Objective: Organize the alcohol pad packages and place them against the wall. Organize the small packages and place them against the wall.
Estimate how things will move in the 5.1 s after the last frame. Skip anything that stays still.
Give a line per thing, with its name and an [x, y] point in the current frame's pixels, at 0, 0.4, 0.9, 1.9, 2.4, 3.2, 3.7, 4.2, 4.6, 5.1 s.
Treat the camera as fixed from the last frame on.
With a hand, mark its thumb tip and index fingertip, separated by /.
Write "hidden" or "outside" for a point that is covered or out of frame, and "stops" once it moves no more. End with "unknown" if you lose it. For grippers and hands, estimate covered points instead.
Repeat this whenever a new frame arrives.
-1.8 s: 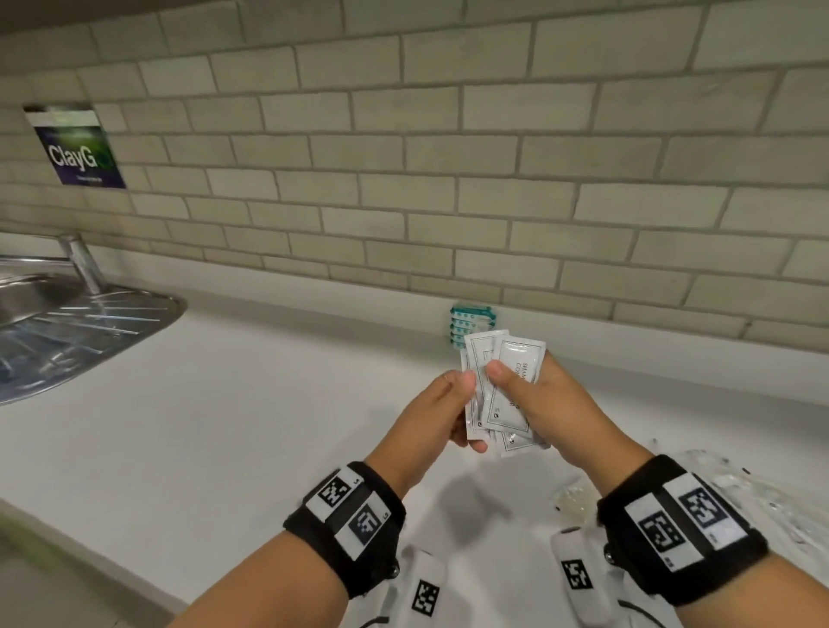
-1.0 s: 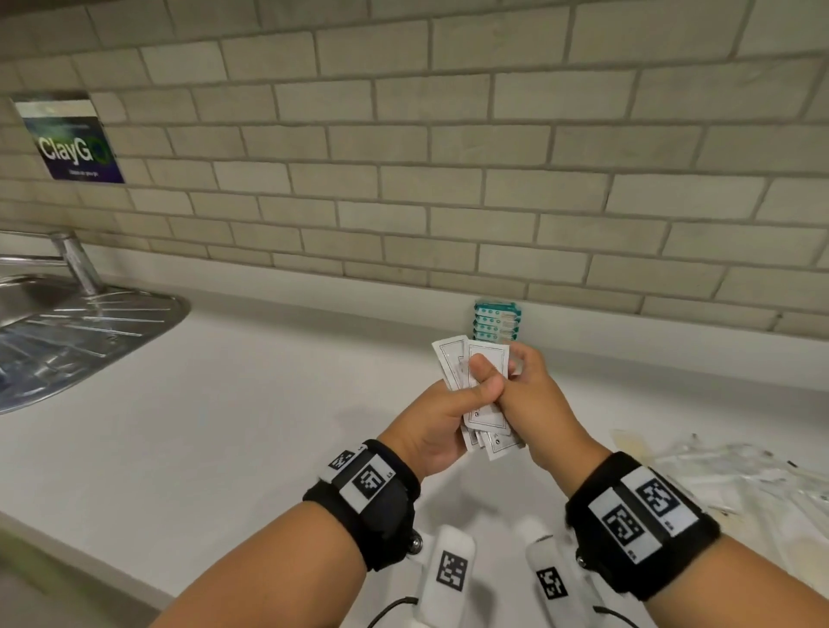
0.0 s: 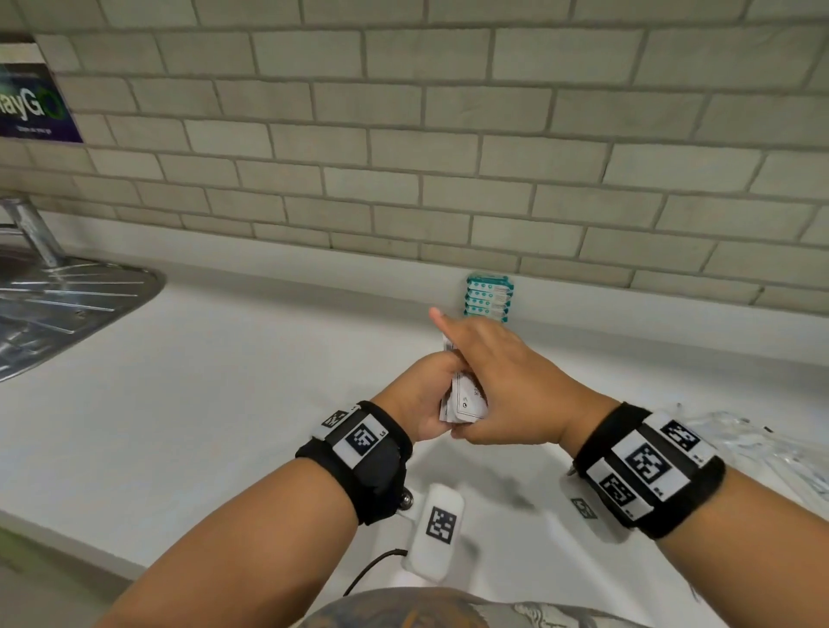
stack of white alcohol pad packets: [462, 395] [461, 354] [489, 437] [495, 451] [495, 452] [485, 352] [483, 335] stops
left hand: [484, 357]/[497, 361] [472, 341]/[496, 329] [467, 401]/[465, 419] [480, 474]/[480, 438] [477, 470]/[479, 440] [470, 365]/[477, 347] [471, 348]/[479, 328] [454, 346]/[431, 312] [596, 443]/[605, 411] [623, 472]/[602, 450]
right hand: [452, 430]/[435, 303] [486, 352]/[471, 367] [500, 429]/[507, 432] [505, 484]/[504, 442] [508, 473]/[516, 448] [495, 372]/[496, 350] [497, 352]/[489, 323] [557, 359]/[562, 340] [678, 434]/[671, 419] outside/[802, 517]

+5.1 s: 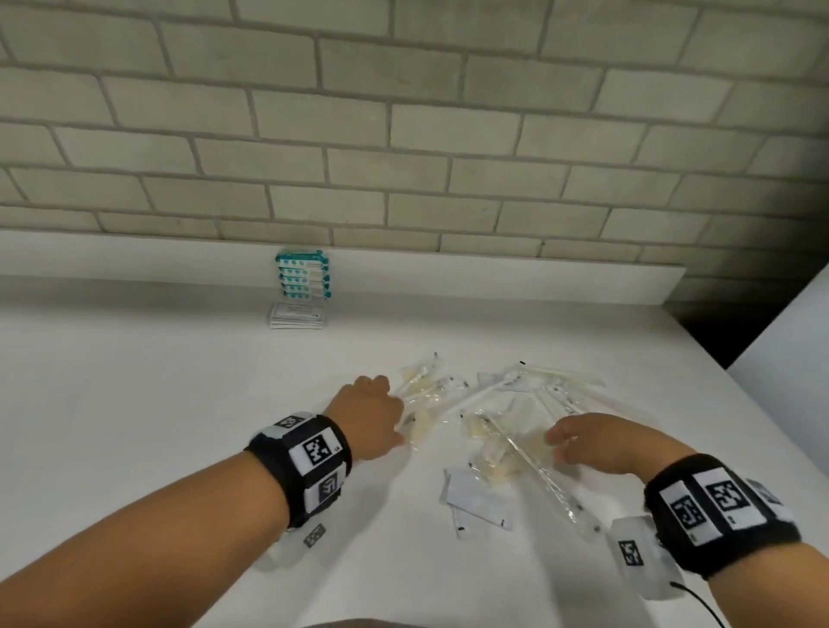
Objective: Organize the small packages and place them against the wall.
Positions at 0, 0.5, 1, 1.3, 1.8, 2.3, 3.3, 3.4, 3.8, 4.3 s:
bunch of small white sachets: [475, 499] [475, 499] [473, 480] [469, 468] [463, 480] [487, 377] [521, 385] [520, 385] [483, 316] [476, 351]
left hand: [405, 435]/[395, 416] [476, 460]/[457, 433] [479, 501]/[471, 444] [484, 489]/[453, 456] [477, 485]/[449, 469] [497, 391]/[480, 378] [516, 408]/[503, 364] [527, 399]/[503, 369] [498, 316]/[486, 319] [494, 321]/[511, 328]
right hand: [558, 455]/[546, 439] [574, 499]/[538, 470] [625, 416]/[601, 414] [619, 449]/[617, 420] [621, 454]/[639, 437] [580, 406]/[586, 410] [579, 415]/[584, 391] [577, 414]/[583, 389] [568, 376]/[573, 378] [543, 350]/[529, 340]

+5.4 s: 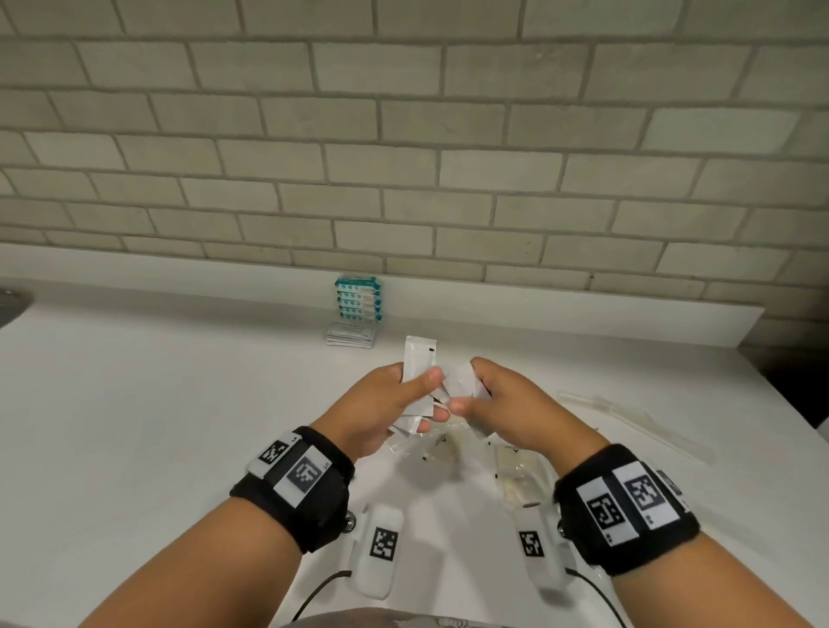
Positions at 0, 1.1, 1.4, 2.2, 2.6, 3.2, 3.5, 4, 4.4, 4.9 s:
bunch of small white sachets: [430, 379] [429, 366] [454, 369] [436, 363] [441, 360] [418, 404] [423, 388] [393, 330] [398, 349] [395, 377]
left hand: [441, 368]/[449, 380] [423, 364]/[418, 355] [407, 364]/[430, 357] [419, 361]/[414, 340] [395, 318]/[433, 320] [450, 372]/[466, 345] [449, 357]/[465, 337] [401, 302]/[404, 278] [409, 328]/[400, 319] [386, 389]/[392, 373]
right hand: [447, 398]/[464, 395] [447, 381]/[444, 369] [453, 376]/[457, 360] [461, 363]/[456, 353] [441, 365]/[447, 321] [408, 460]/[410, 309] [415, 417]/[395, 304] [423, 337]/[421, 334] [405, 357]/[407, 362] [395, 380]/[402, 382]

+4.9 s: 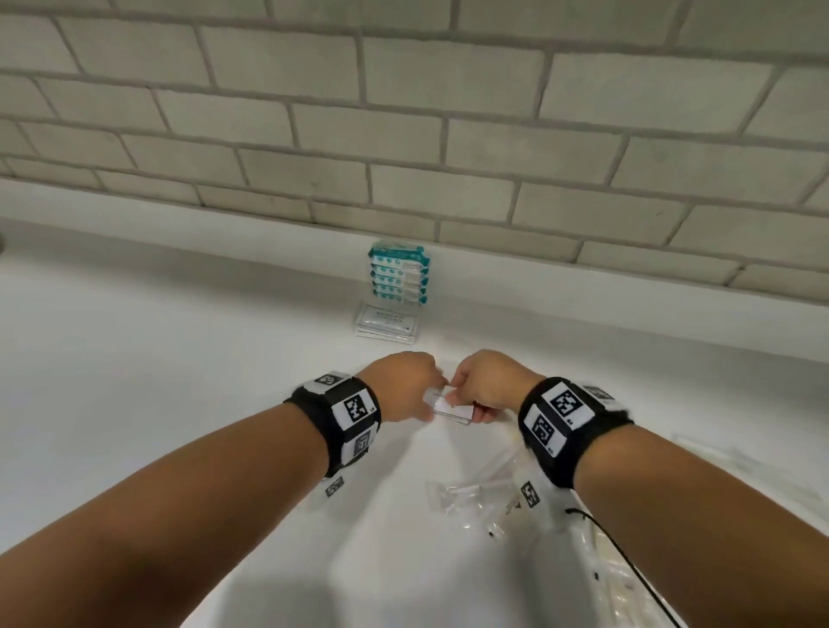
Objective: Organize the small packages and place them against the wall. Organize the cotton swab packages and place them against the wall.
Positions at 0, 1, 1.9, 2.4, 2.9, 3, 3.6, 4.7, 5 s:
bunch of small white sachets: [451, 404] [477, 312] [475, 308] stops
clear packet of beige swabs: hidden hidden hidden hidden hidden hidden hidden [664, 616] [653, 595]
left hand: [435, 414]/[442, 387] [465, 315]/[469, 302] [451, 309]/[454, 289] [450, 301]/[448, 288] [478, 300]/[480, 288] [520, 343]/[521, 337] [533, 462]/[511, 441] outside/[636, 579] outside/[622, 561]
right hand: [448, 402]/[456, 403] [479, 317]/[477, 320] [495, 319]/[471, 294] [498, 305]/[490, 299] [496, 328]/[507, 316] [517, 355]/[527, 340] [625, 581]/[610, 508] outside/[705, 581] outside/[735, 605]

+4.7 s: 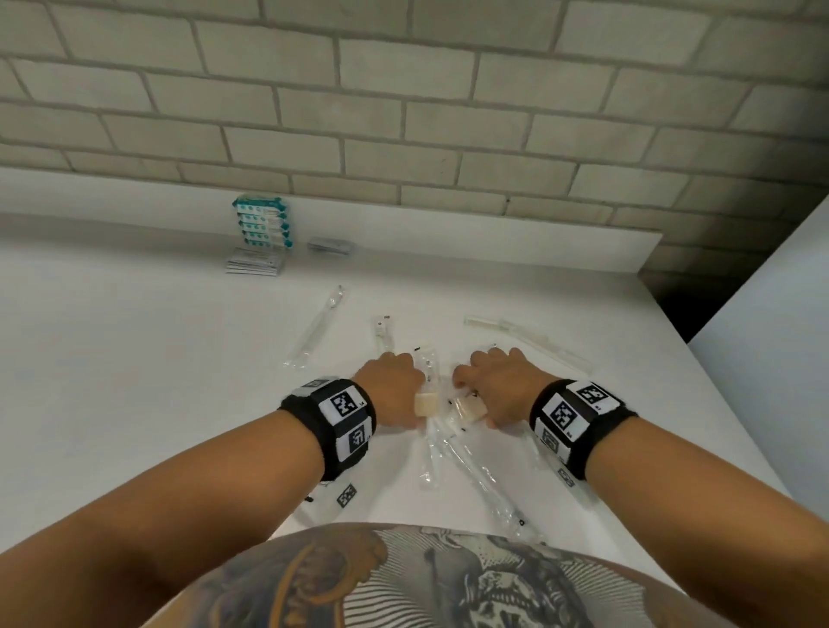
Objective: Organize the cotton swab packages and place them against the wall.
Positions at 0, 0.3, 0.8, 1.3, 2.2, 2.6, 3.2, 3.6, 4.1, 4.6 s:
clear packet of beige swabs: hidden hidden hidden [465, 332] [290, 291] [254, 321] [278, 336] [255, 409] stops
clear packet of beige swabs: hidden hidden hidden hidden hidden hidden hidden [179, 301] [201, 304] [265, 319]
clear packet of beige swabs: [427, 404] [425, 397] [380, 289] [391, 331] [267, 318] [232, 294] [190, 307] [148, 307] [161, 305] [156, 312]
left hand: [426, 420]/[415, 390] [420, 421]/[409, 384] [410, 305]/[395, 299] [421, 337]/[411, 340] [276, 303]/[290, 303] [263, 312]/[263, 291] [204, 310]/[213, 301] [175, 320]/[191, 308] [188, 313]/[194, 298] [181, 319]/[190, 310]
right hand: [490, 416]/[459, 385] [490, 407]/[472, 392] [528, 363]/[535, 361] [461, 336]/[460, 337] [330, 298]/[317, 291] [276, 296]/[279, 287] [303, 312]/[307, 320] [188, 313]/[191, 320] [208, 293]/[213, 299] [274, 290]/[272, 304]

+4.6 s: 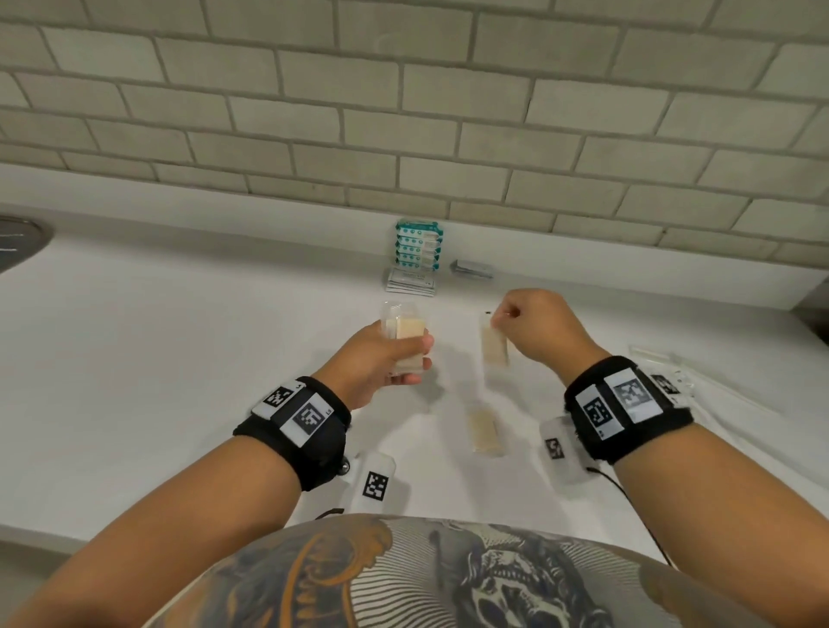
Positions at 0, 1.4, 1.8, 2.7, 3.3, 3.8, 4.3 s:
clear packet of beige swabs: [494, 343] [480, 424] hidden hidden hidden hidden hidden
clear packet of beige swabs: [411, 339] [455, 371] [483, 426] [483, 426] [483, 426] [483, 426] hidden
clear packet of beige swabs: hidden hidden [420, 337] [441, 348] [452, 331] [466, 383] [480, 422]
clear packet of beige swabs: [403, 331] [418, 323] [403, 338] [402, 325] [393, 324] [419, 325] [427, 325]
left hand: [431, 339]/[428, 330] [442, 341]/[439, 338] [423, 347]/[430, 339] [435, 338]/[434, 333] [418, 326]/[422, 326] [436, 337]/[433, 321] [431, 327]/[431, 326]
right hand: [505, 316]/[503, 329] [443, 345]/[448, 346] [476, 373]/[481, 368] [444, 328]/[443, 322] [455, 338]/[463, 319] [470, 364]/[473, 361] [438, 332]/[442, 330]

